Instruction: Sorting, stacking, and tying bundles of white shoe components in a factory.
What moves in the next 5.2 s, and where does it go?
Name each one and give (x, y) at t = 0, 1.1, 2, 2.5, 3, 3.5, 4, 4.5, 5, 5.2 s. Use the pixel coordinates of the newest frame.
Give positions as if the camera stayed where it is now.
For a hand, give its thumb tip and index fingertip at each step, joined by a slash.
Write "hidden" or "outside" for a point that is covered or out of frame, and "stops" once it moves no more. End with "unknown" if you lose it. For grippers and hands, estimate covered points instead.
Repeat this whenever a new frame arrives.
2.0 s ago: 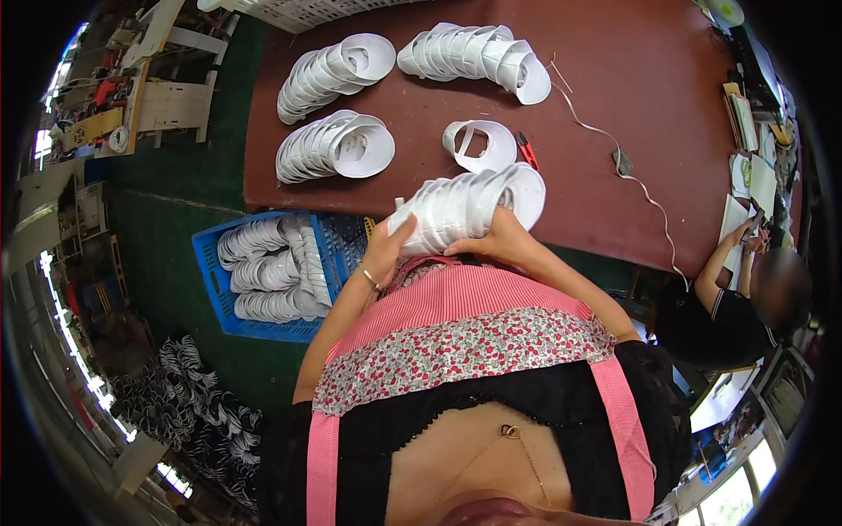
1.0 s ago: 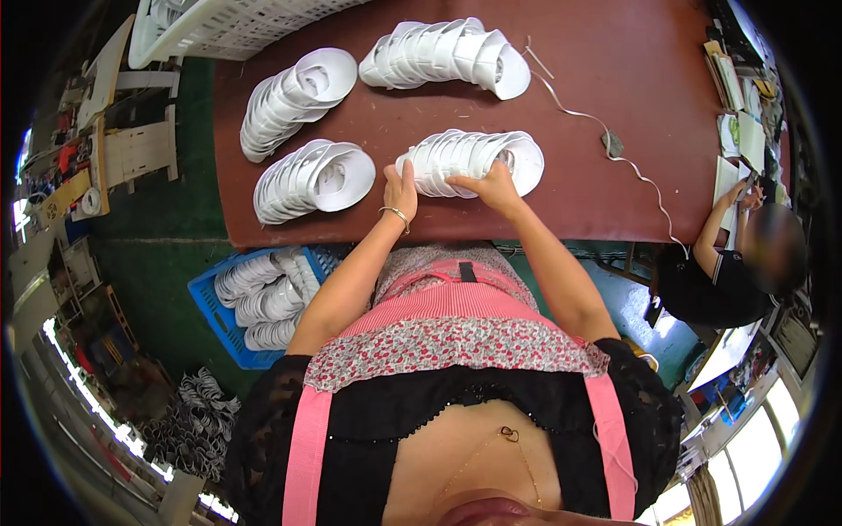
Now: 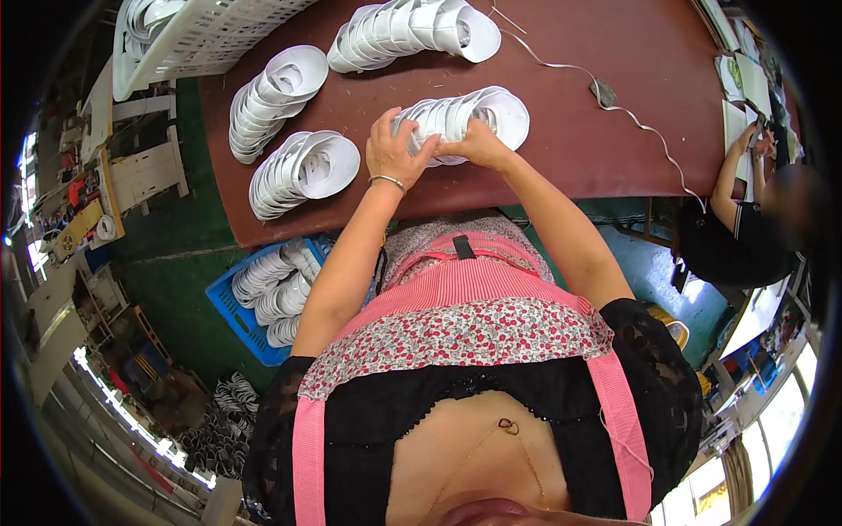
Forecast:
stack of white shoe uppers: (463, 124) (462, 124) (426, 122) (427, 125) (435, 133) (443, 159) (437, 154) (418, 148) (421, 144) (421, 137)
long white tying ribbon: (626, 113) (626, 113) (618, 111) (620, 111) (597, 151) (593, 157) (603, 161) (609, 170) (570, 134) (583, 174)
left hand: (426, 139)/(417, 124) (421, 129)/(395, 110) (363, 133)/(345, 140) (358, 137)/(355, 142) (380, 149)/(396, 141) (387, 165)/(414, 157) (373, 147)/(406, 146) (353, 148)/(367, 148) (346, 146)/(353, 157) (342, 145)/(354, 153)
right hand: (437, 151)/(442, 134) (441, 152)/(459, 138) (513, 52)/(520, 50) (553, 63)/(555, 64) (440, 134)/(432, 122) (439, 167)/(431, 139) (428, 163)/(416, 137) (463, 139)/(457, 132) (571, 153)/(568, 159) (472, 146)/(475, 146)

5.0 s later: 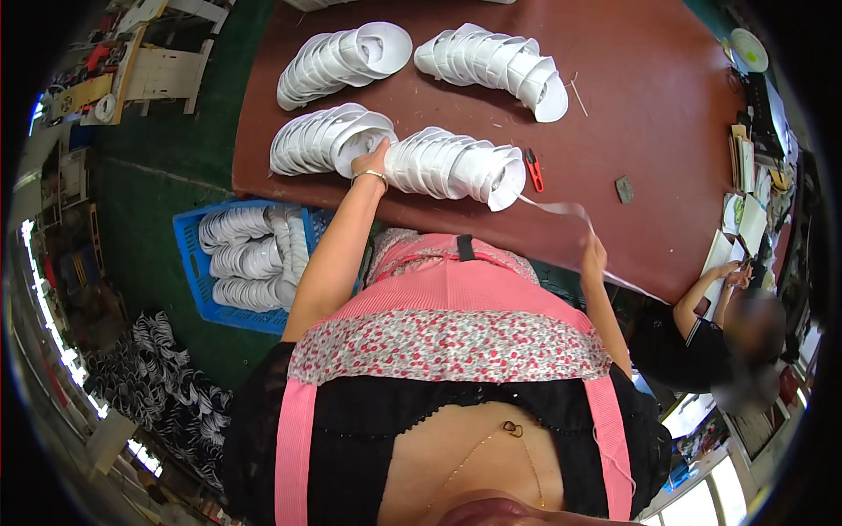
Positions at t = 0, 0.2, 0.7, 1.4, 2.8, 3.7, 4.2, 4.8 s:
stack of white shoe uppers: (329, 141) (329, 141) (329, 141) (329, 141) (338, 156) (334, 144) stops
long white tying ribbon: (579, 213) (585, 252) (579, 212) (545, 191) (536, 167) (546, 190) (562, 235) (566, 242)
left hand: (389, 137)/(387, 150) (385, 134)/(389, 146) (375, 151)/(363, 136) (375, 178)/(377, 171) (295, 133)/(320, 147) (214, 165)/(214, 164) (370, 199)/(371, 198) (394, 175)/(379, 182)
right hand: (578, 230)/(572, 233) (506, 190)/(506, 191) (602, 232)/(598, 240) (386, 159)/(389, 162) (352, 145)/(348, 141) (291, 164)/(280, 125) (479, 185)/(488, 179) (434, 190)/(444, 176)

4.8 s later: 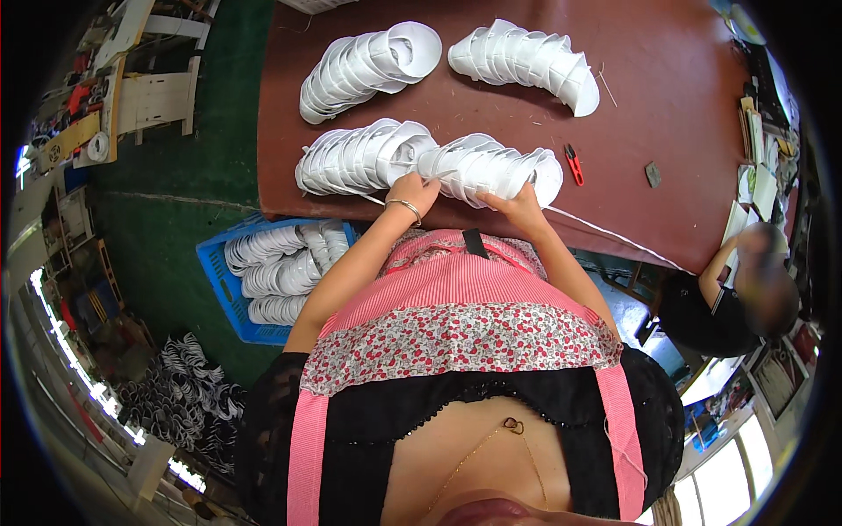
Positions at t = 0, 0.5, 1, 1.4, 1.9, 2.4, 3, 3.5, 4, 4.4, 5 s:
stack of white shoe uppers: (493, 172) (484, 167) (452, 158) (488, 178) (487, 191) stops
stack of white shoe uppers: (364, 158) (364, 158) (350, 161) (394, 174) (395, 188) stops
stack of white shoe uppers: (368, 68) (368, 68) (368, 68) (368, 68) (368, 68) (368, 68) (371, 90) (389, 112) (395, 119) (397, 115) (382, 105)
long white tying ribbon: (608, 233) (604, 230) (588, 221) (612, 223) (598, 220) (581, 194) (344, 143) (351, 153) (562, 188) stops
left hand: (435, 181)/(418, 188) (428, 182)/(412, 191) (295, 150)/(301, 145) (338, 145)/(350, 150) (338, 116)/(345, 123) (360, 130)/(363, 129) (323, 127)/(326, 121) (353, 116)/(352, 96) (370, 129)/(373, 104) (358, 122)/(365, 111) (335, 104)/(322, 109)
right hand: (484, 196)/(489, 180) (479, 193)/(486, 170) (434, 174)/(442, 151) (472, 185)/(475, 168) (485, 139)/(496, 126) (404, 104)/(402, 107) (384, 86)/(378, 90) (399, 122)/(396, 112) (405, 131)/(406, 112) (408, 124)/(407, 114) (387, 111)/(383, 109)

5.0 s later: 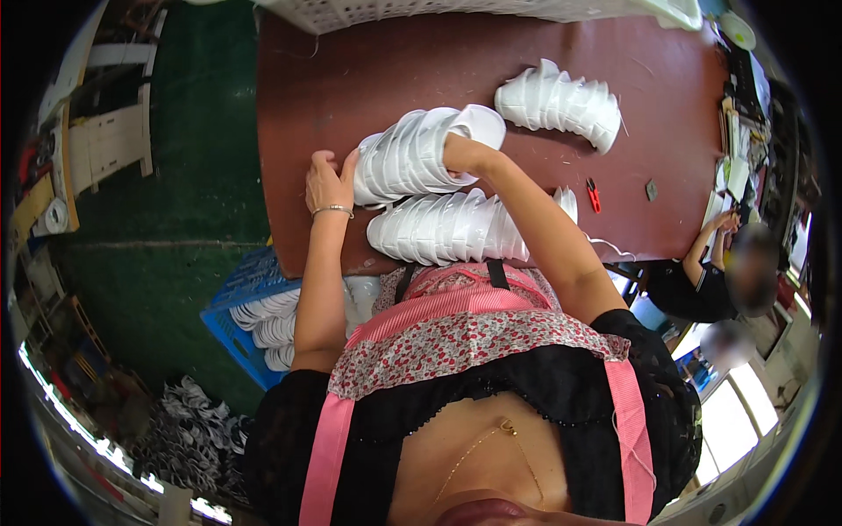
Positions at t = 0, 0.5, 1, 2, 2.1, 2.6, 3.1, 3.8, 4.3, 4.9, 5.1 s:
stack of white shoe uppers: (421, 153) (426, 157) (419, 155) (419, 155) (419, 155) (419, 155) (419, 155) (399, 159) (389, 160) (394, 142) (394, 142)
stack of white shoe uppers: (559, 104) (559, 104) (559, 104) (546, 129) (549, 146) (535, 179) (533, 163) (526, 152) (508, 154) (489, 141) (529, 143)
long white tying ribbon: (608, 245) (616, 250) (638, 257) (600, 238) (601, 237) (598, 236) (594, 236) (661, 251) (660, 248) (663, 260) (663, 264)
left hand: (363, 152)/(342, 155) (436, 136)/(443, 115) (483, 122)/(479, 119) (490, 134)/(486, 120) (504, 154)/(495, 123) (497, 201)/(496, 171) (478, 143)/(502, 144) (480, 131)/(467, 119) (474, 164)/(462, 120) (558, 129)/(533, 127) (535, 128)/(530, 125)
right hand: (425, 159)/(416, 154) (466, 143)/(466, 144) (580, 132)/(577, 124) (557, 134)/(547, 132) (562, 154)/(545, 144) (553, 190)/(532, 167) (548, 168)/(535, 159) (530, 155)/(521, 155) (524, 164)/(511, 161) (539, 152)/(526, 146) (541, 154)/(535, 155)

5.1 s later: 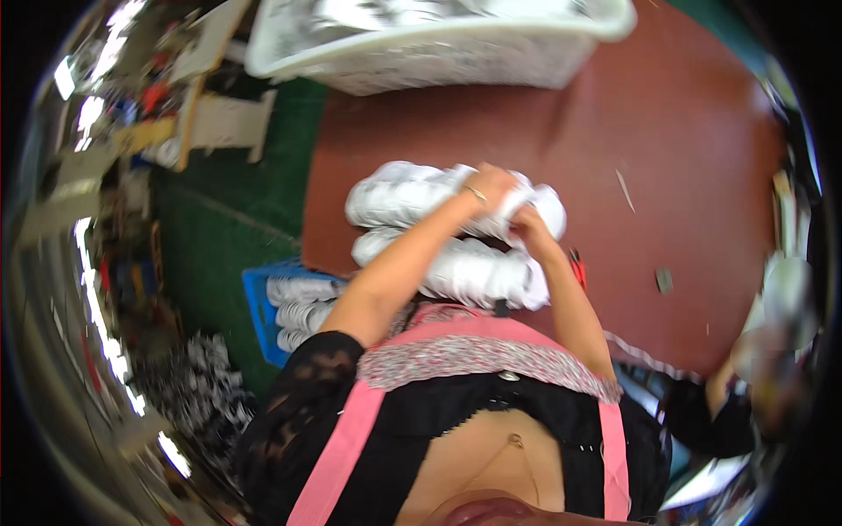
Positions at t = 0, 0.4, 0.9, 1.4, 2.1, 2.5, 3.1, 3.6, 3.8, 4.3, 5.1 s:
stack of white shoe uppers: (400, 196) (400, 196) (400, 196) (400, 196) (400, 196) (400, 196) (400, 196) (400, 196) (400, 196) (400, 196) (396, 220)
long white tying ribbon: (642, 355) (636, 349) (615, 336) (609, 338) (616, 331) (626, 332) (642, 293) (631, 284) (627, 288) (621, 296) (615, 285)
left hand: (507, 187)/(509, 186) (514, 198)/(504, 192) (529, 188)/(531, 185) (509, 221)/(507, 216) (508, 256)/(507, 254) (510, 264)/(509, 259) (503, 260)/(508, 260) (508, 249)/(507, 239) (505, 248)/(506, 241) (496, 248)/(495, 244) (490, 239)/(488, 224)
right hand: (509, 212)/(505, 213) (486, 230)/(483, 216) (510, 213)/(510, 209) (524, 228)/(533, 223) (537, 268)/(540, 270) (524, 284)/(525, 295) (561, 207)/(556, 216) (520, 254)/(521, 252) (518, 252)/(518, 253) (508, 251)/(510, 249) (482, 270)/(488, 274)

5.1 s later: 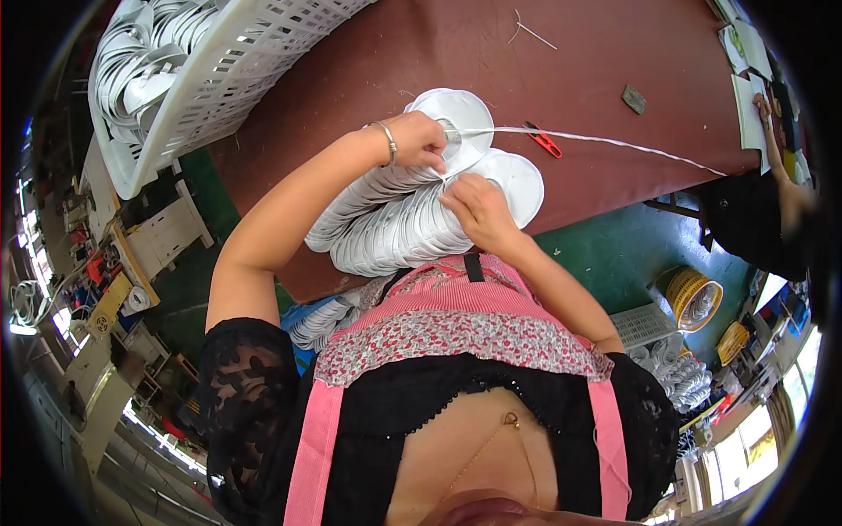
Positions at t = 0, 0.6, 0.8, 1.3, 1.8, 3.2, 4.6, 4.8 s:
stack of white shoe uppers: (460, 210) (458, 204) (470, 190) (489, 194) (482, 199) (482, 199) (482, 199) (458, 183)
stack of white shoe uppers: (379, 242) (377, 243) (388, 229) (411, 227) (409, 222) (409, 222) (409, 222) (402, 225)
stack of white shoe uppers: (345, 208) (343, 204) (355, 199) (376, 172) (375, 162) (375, 162) (375, 162) (359, 191)
stack of white shoe uppers: (429, 138) (421, 141) (432, 116) (460, 135) (466, 121) (466, 121) (466, 121) (421, 120)
long white tying ribbon: (592, 138) (593, 151) (608, 144) (633, 176) (654, 181) (636, 152) (640, 156) (639, 149)
left hand: (437, 169)/(426, 155) (443, 115)/(423, 133) (443, 83)/(426, 104) (466, 71)/(458, 91) (506, 146)/(486, 144) (474, 172)/(471, 166) (465, 135)/(467, 134) (415, 142)/(417, 138)
right hand: (446, 205)/(455, 204) (409, 186)/(396, 179) (404, 197)/(393, 195) (470, 246)/(464, 247) (530, 157)/(531, 134) (486, 169)/(485, 159) (504, 182)/(508, 175) (564, 180)/(570, 171)

